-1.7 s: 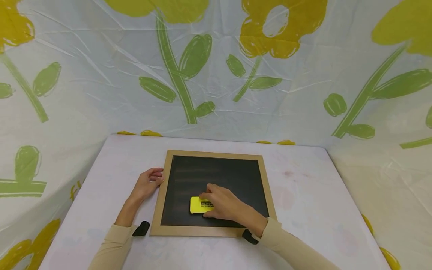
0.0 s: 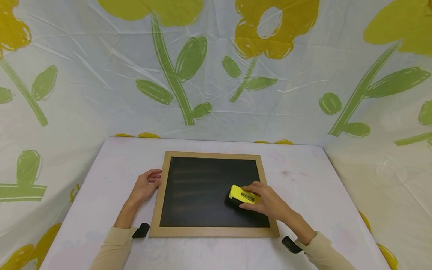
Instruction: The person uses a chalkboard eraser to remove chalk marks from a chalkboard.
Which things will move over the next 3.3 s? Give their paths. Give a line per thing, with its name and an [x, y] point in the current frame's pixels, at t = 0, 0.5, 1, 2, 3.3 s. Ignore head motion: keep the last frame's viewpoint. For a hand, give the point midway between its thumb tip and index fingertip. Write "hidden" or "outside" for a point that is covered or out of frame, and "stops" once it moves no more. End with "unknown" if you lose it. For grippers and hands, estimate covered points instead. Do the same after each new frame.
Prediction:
yellow and black chalkboard eraser: [244, 197] [254, 192] [270, 185] [291, 179] [294, 182]
right hand: [248, 199] [258, 192] [275, 184] [299, 175] [306, 175]

